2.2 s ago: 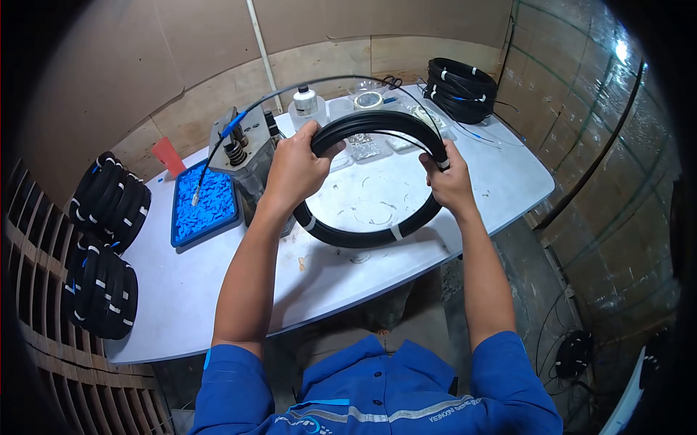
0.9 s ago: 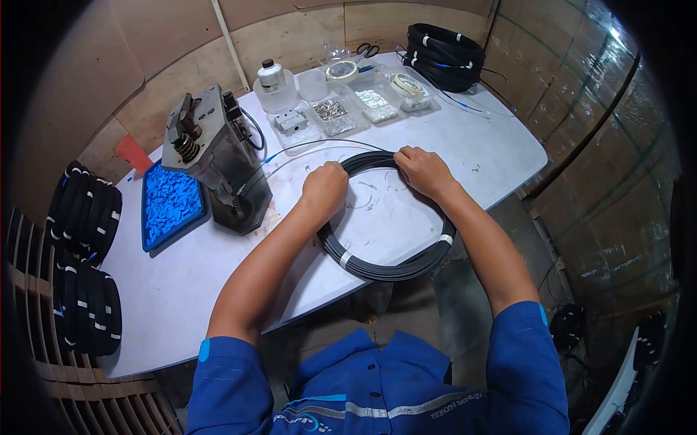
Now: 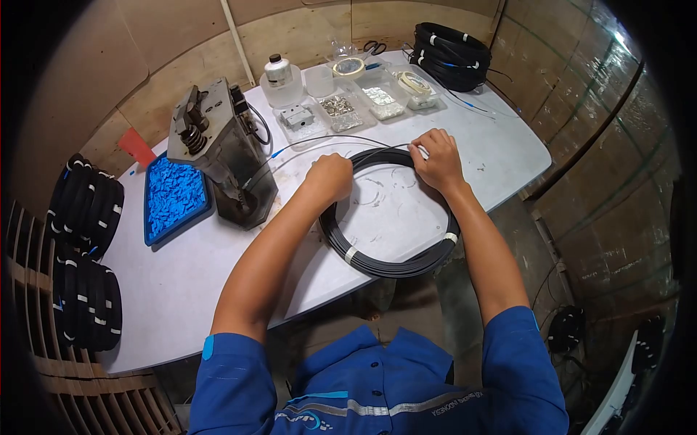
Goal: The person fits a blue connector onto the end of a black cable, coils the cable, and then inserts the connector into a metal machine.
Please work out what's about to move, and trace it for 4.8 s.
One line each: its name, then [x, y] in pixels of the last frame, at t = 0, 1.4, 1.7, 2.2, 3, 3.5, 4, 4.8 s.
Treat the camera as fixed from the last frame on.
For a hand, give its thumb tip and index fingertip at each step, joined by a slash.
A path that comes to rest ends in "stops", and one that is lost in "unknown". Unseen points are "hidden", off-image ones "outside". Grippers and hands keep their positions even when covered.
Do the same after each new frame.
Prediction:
coiled black cable with blue connectors: [389, 212] [392, 212] [393, 214] [389, 215] [390, 212] [404, 192] [399, 192] [387, 189]
left hand: [351, 182]/[337, 179] [353, 178]/[340, 175] [353, 177]/[339, 172] [353, 175]/[338, 170] [347, 173]/[341, 171] [367, 174]/[354, 167] [275, 219]/[266, 211] [240, 213]/[240, 208]
right hand: [413, 146]/[417, 148] [411, 161]/[412, 153] [410, 160]/[412, 157] [407, 164]/[414, 161] [334, 144]/[340, 144] [345, 140]/[347, 137] [324, 152]/[324, 149] [267, 197]/[268, 192]

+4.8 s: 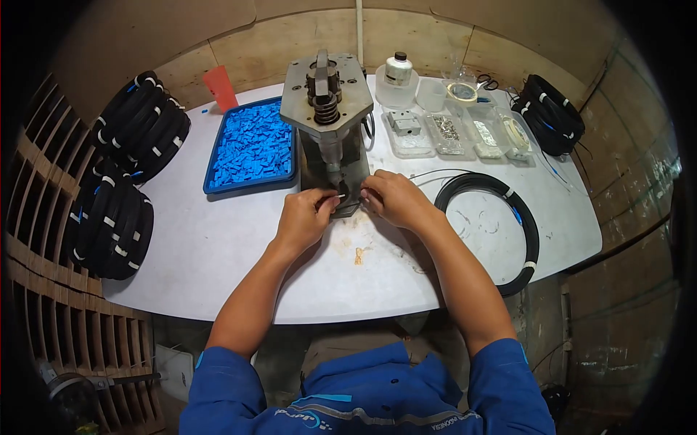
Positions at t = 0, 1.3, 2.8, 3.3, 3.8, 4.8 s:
left hand: [334, 201]/[334, 195] [323, 191]/[323, 188] stops

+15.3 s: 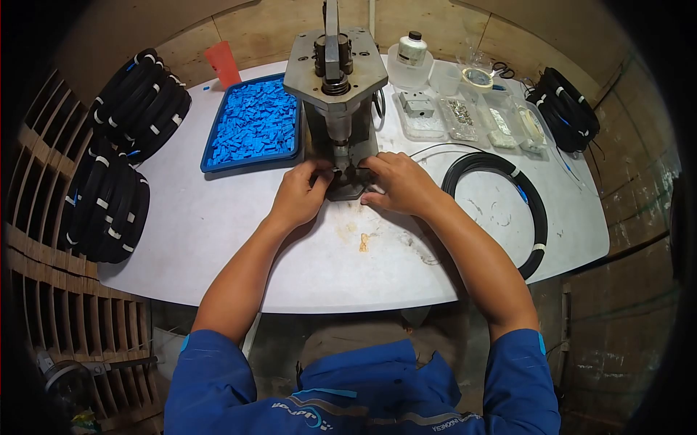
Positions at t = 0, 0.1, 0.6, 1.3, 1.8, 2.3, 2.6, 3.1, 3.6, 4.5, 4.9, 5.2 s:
right hand: [366, 200]/[366, 168] [368, 203]/[366, 169] [367, 205]/[363, 169] [372, 177]/[372, 167] [371, 177]/[373, 168] unknown

